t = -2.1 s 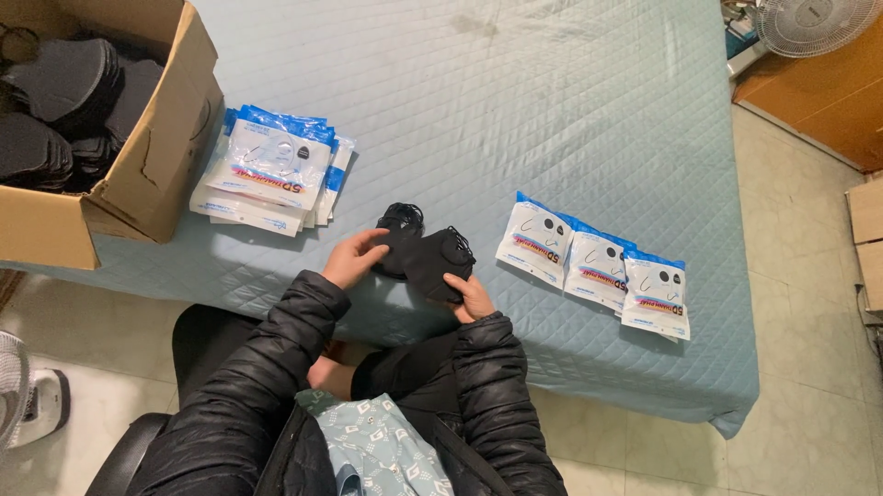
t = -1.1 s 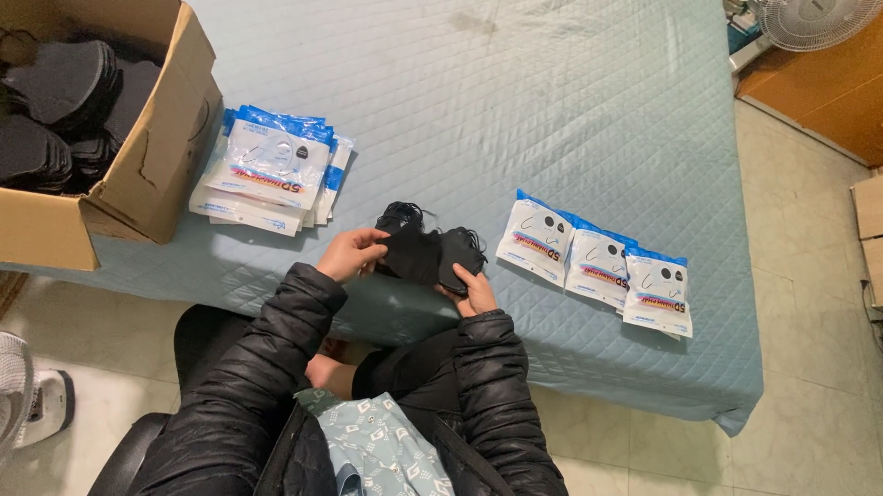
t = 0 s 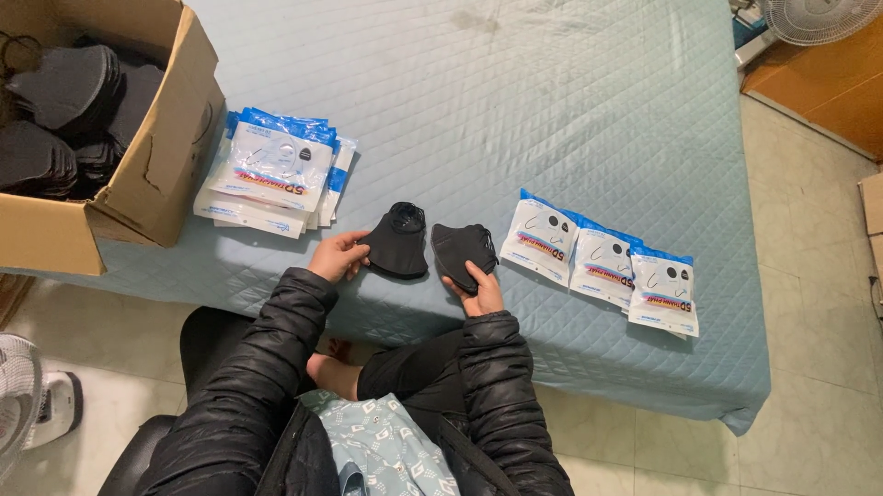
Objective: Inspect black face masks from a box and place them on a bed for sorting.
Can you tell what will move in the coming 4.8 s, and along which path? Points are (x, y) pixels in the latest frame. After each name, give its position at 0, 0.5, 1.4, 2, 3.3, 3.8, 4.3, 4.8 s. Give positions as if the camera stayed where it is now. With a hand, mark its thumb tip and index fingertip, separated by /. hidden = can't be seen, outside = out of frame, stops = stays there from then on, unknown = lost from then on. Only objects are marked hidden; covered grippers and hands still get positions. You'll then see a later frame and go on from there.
bunch of black face masks: (464, 256) (458, 257) (443, 260) (440, 261) (463, 253) (455, 255) (440, 259) (439, 262)
left hand: (368, 249)/(369, 232) (368, 249)/(370, 233) (389, 247)/(391, 229) (403, 259)/(402, 248) (363, 248)/(366, 232) (363, 247)/(366, 232) (400, 253)/(398, 232) (403, 259)/(403, 249)
right hand: (465, 261)/(468, 249) (466, 260)/(465, 251) (448, 267)/(444, 252) (441, 268)/(438, 255) (471, 253)/(466, 249) (474, 255)/(459, 249) (454, 259)/(441, 249) (448, 263)/(435, 255)

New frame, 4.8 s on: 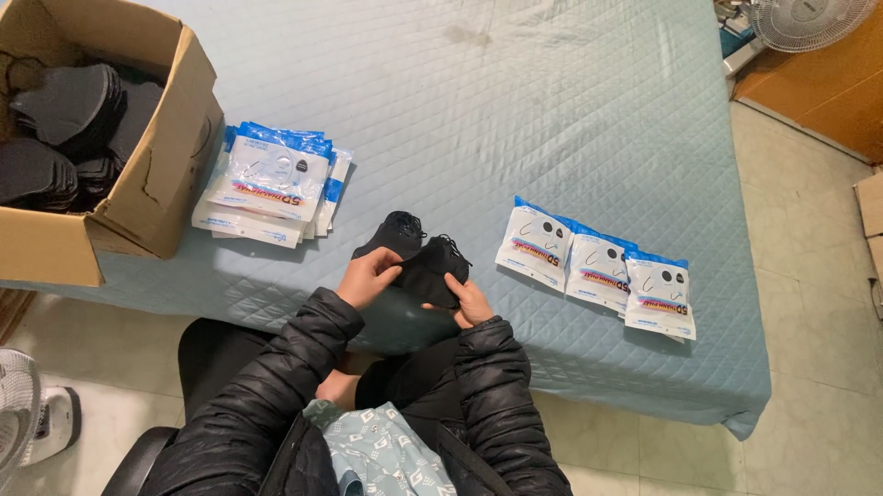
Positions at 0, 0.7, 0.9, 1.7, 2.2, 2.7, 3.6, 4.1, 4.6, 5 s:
bunch of black face masks: (436, 271) (464, 262) (463, 262) (452, 265) (439, 269) (437, 269) (464, 260) (463, 259) (451, 262) (440, 266)
left hand: (400, 269)/(400, 259) (369, 243)/(372, 229) (359, 257)/(363, 244) (361, 257)/(364, 243) (382, 255)/(383, 234) (409, 272)/(405, 244) (368, 247)/(371, 233) (360, 257)/(364, 242) stops
right hand: (444, 272)/(432, 265) (472, 261)/(467, 258) (474, 260)/(464, 260) (473, 261)/(454, 260) (454, 267)/(440, 264) (449, 266)/(440, 260) (479, 258)/(469, 255) (479, 256)/(465, 255) (477, 258)/(456, 254) (461, 263)/(440, 260)

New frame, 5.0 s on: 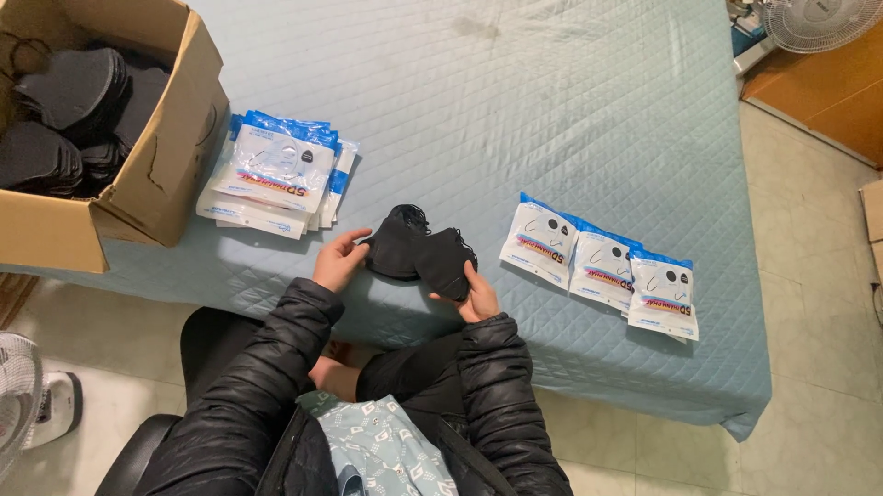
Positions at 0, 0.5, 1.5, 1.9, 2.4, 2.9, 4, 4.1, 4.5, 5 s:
bunch of black face masks: (444, 262) (438, 265) (438, 266) (438, 267) (439, 266) (446, 261) (462, 260) (470, 257) (473, 254) (461, 255)
black face mask: hidden hidden hidden hidden hidden hidden (421, 257) (418, 251) (398, 243) (396, 237)
left hand: (367, 245)/(369, 230) (402, 261)/(402, 237) (406, 270)/(405, 244) (408, 275)/(405, 249) (405, 272)/(404, 259) (409, 276)/(410, 250) (394, 258)/(397, 245) (392, 248)/(393, 234) (372, 247)/(374, 231) (370, 252)/(370, 234)
right hand: (466, 259)/(445, 256) (454, 263)/(436, 261) (450, 267)/(439, 268) (452, 265)/(439, 261) (453, 262)/(443, 253) (461, 258)/(454, 245) (468, 254)/(463, 246) (475, 255)/(471, 248) (489, 255)/(483, 251) (475, 254)/(467, 251)

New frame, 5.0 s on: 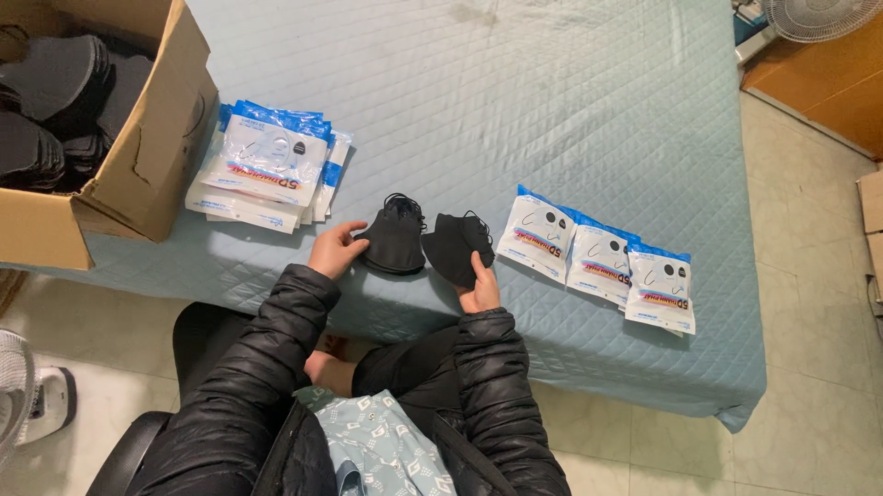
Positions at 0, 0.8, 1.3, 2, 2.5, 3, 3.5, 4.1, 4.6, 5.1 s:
bunch of black face masks: (458, 248) (445, 252) (468, 245) (455, 248) (439, 255) (461, 255) (461, 252) (431, 257) (427, 262) (428, 266)
black face mask: hidden (426, 253) (410, 211) (391, 240) (391, 224) hidden hidden hidden hidden hidden
black face mask: hidden hidden hidden hidden hidden (415, 227) (393, 239) stops
left hand: (366, 244)/(365, 226) (399, 254)/(399, 251) (378, 221)/(379, 208) (361, 245)/(361, 228) (394, 246)/(396, 235) (383, 223)/(383, 216) (363, 243)/(364, 229) (386, 273)/(380, 211) (388, 272)/(384, 216) (386, 273)/(384, 218)
right hand: (473, 246)/(465, 243) (466, 250)/(454, 242) (474, 249)/(473, 246) (467, 251)/(462, 246) (445, 261)/(444, 247) (467, 249)/(460, 241) (478, 248)/(470, 243) (448, 262)/(435, 252) stops

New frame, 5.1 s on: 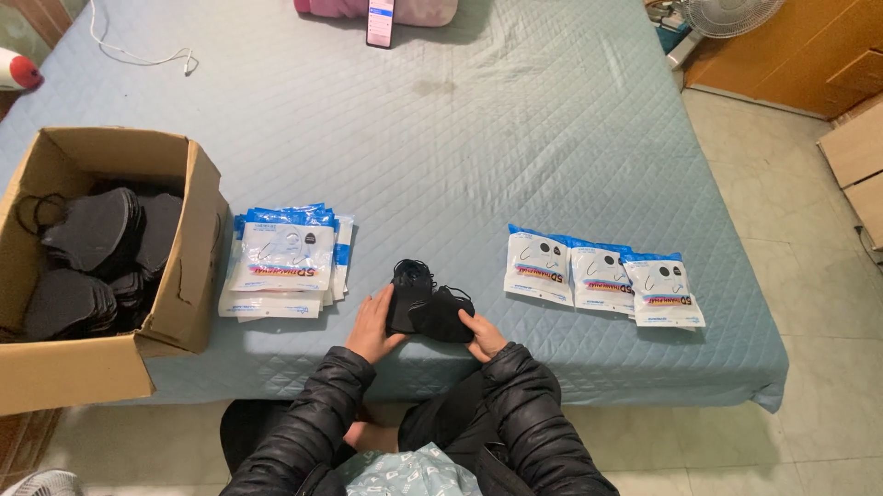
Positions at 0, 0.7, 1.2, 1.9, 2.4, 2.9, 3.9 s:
bunch of black face masks: (443, 316) (463, 307) (470, 310) (458, 318) (475, 311) (475, 307) (456, 312)
black face mask: hidden hidden hidden hidden (436, 303) (409, 302) (402, 294)
left hand: (406, 331)/(394, 282) (408, 331)/(393, 284) (412, 327)/(392, 283) (432, 327)/(427, 304) (405, 306)/(407, 293) (383, 313)/(383, 297) (421, 323)/(417, 296)
right hand: (456, 306)/(444, 299) (481, 301)/(468, 295) (496, 306)/(472, 302) (475, 317)/(462, 321) (489, 305)/(474, 302) (502, 302)/(484, 300) (474, 309)/(461, 309)

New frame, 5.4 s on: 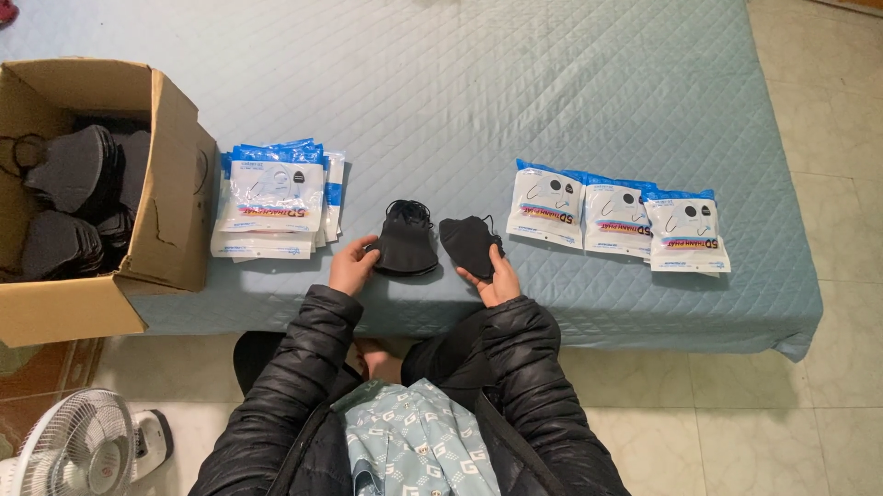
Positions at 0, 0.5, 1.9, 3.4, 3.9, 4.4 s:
bunch of black face masks: (469, 247) (461, 253) (462, 257) (449, 253) (450, 254) (472, 242)
black face mask: hidden hidden (433, 253) (396, 230) (396, 230) hidden
black face mask: hidden hidden hidden hidden (432, 256) (400, 236)
left hand: (377, 252)/(375, 237) (390, 251)/(388, 231) (405, 260)/(408, 244) (415, 259)/(411, 233) (408, 260)/(412, 250) (374, 246)/(373, 228)
right hand: (493, 243)/(481, 239) (474, 250)/(462, 246) (468, 250)/(459, 246) (466, 251)/(451, 249) (471, 253)/(461, 250) (485, 245)/(480, 237)

